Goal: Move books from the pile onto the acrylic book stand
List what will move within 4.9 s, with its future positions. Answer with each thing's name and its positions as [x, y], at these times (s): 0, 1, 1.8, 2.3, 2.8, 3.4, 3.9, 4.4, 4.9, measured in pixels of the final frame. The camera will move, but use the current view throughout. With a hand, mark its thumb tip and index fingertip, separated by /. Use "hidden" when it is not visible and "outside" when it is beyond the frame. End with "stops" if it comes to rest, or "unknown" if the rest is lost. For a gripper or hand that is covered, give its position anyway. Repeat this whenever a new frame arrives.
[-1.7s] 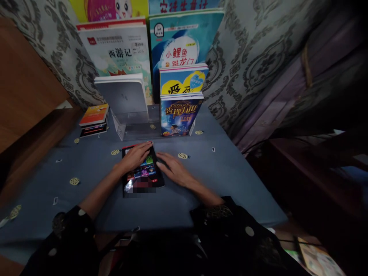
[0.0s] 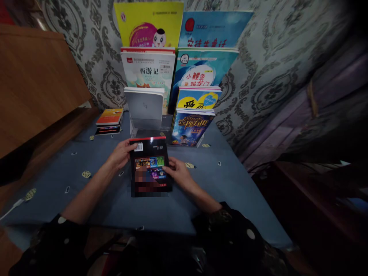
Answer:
left hand: [140, 144]/[141, 142] [138, 164]/[143, 156] [134, 155]/[138, 140] [135, 155]/[140, 143] [141, 156]/[149, 147] [154, 158]/[165, 151] [153, 177]/[170, 171] [141, 164]/[152, 157] [131, 153]/[139, 144]
right hand: [160, 165]/[160, 155] [158, 174]/[156, 163] [137, 162]/[137, 152] [162, 159]/[159, 150] [165, 152]/[161, 145] [165, 151]/[163, 144] [165, 153]/[162, 145] [164, 154]/[161, 148] [147, 157]/[144, 152]

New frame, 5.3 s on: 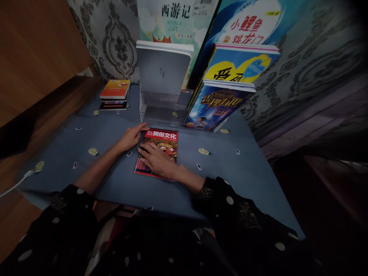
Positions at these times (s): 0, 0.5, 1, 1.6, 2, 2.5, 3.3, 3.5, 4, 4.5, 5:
red book with mask cover and black back: [158, 153] [158, 152] [158, 152] [159, 153] [159, 154] [160, 158] [161, 105] [164, 64] [163, 60] [168, 69] [164, 66]
left hand: [140, 133]/[148, 124] [142, 133]/[149, 125] [148, 140]/[152, 129] [166, 177]/[173, 157] [149, 144]/[147, 135] [150, 135]/[150, 135] [143, 111]/[140, 101] [143, 70]/[138, 49] [146, 67]/[142, 47] [150, 71]/[147, 66] [146, 74]/[144, 73]
right hand: [139, 159]/[136, 151] [141, 178]/[137, 162] [162, 168]/[160, 150] [170, 159]/[169, 145] [173, 162]/[168, 150] [173, 155]/[172, 146] [183, 117]/[175, 111] [188, 75]/[182, 68] [187, 69]/[180, 62] [186, 77]/[184, 70] [186, 74]/[187, 50]

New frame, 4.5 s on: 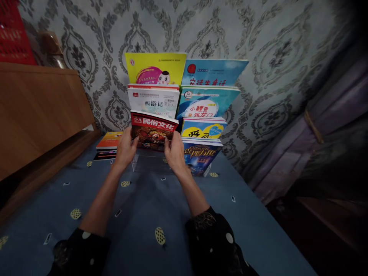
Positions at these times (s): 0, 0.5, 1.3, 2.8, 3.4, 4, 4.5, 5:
left hand: [139, 134]/[137, 130] [136, 135]/[134, 134] [138, 134]/[131, 117] [134, 136]/[127, 118] [134, 139]/[129, 123] [133, 139]/[131, 124] [115, 150]/[115, 146] unknown
right hand: [167, 138]/[165, 133] [166, 137]/[165, 123] [167, 139]/[164, 128] [163, 142]/[163, 133] [163, 143]/[162, 133] [162, 143]/[162, 134] [144, 190]/[137, 175] [134, 210]/[129, 203]

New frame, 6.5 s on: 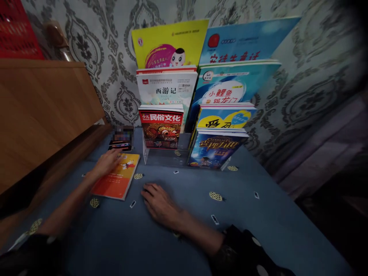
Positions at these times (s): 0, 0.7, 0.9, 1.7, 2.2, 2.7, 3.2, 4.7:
orange and yellow paperback book: [117, 176] [120, 192] [121, 199] [159, 214] [159, 214] [159, 214] [160, 215] [138, 219]
left hand: [123, 158]/[123, 153] [122, 168]/[125, 161] [124, 174]/[127, 167] [147, 190]/[148, 177] [154, 191]/[154, 179] [162, 192]/[162, 179] [175, 192]/[175, 180] [159, 257]/[169, 225]
right hand: [145, 201]/[140, 195] [149, 199]/[143, 192] [154, 199]/[150, 188] [176, 199]/[173, 183] [176, 199]/[173, 183] [176, 198]/[173, 183] [180, 195]/[176, 178] [152, 196]/[147, 186]

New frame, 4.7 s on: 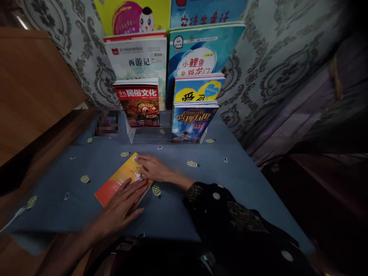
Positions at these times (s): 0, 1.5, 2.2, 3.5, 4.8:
orange and yellow paperback book: [125, 185] [144, 175] [144, 176] [152, 184] [142, 172]
left hand: [142, 208]/[150, 186] [159, 199]/[152, 175] [152, 229]/[153, 202] [140, 172]/[145, 165] [137, 159]/[139, 151]
right hand: [138, 167]/[134, 161] [165, 220]/[151, 202] [166, 215]/[156, 199] [165, 181]/[164, 165] [159, 167]/[155, 154]

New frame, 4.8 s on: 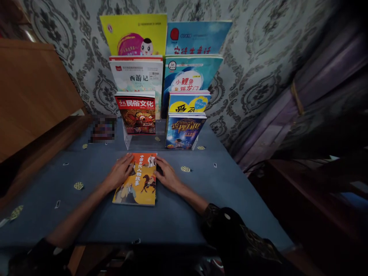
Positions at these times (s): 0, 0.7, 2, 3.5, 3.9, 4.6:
orange and yellow paperback book: [137, 178] [138, 178] [138, 179] [136, 177] [130, 174] [131, 174]
left hand: [133, 164]/[135, 157] [152, 162]/[156, 156] [149, 160]/[157, 155] [159, 204]/[159, 196] [126, 199]/[138, 188] [151, 176]/[150, 170]
right hand: [155, 172]/[151, 160] [156, 170]/[154, 153] [156, 216]/[147, 196] [154, 165]/[150, 155] [159, 168]/[154, 166] [164, 169]/[157, 165]

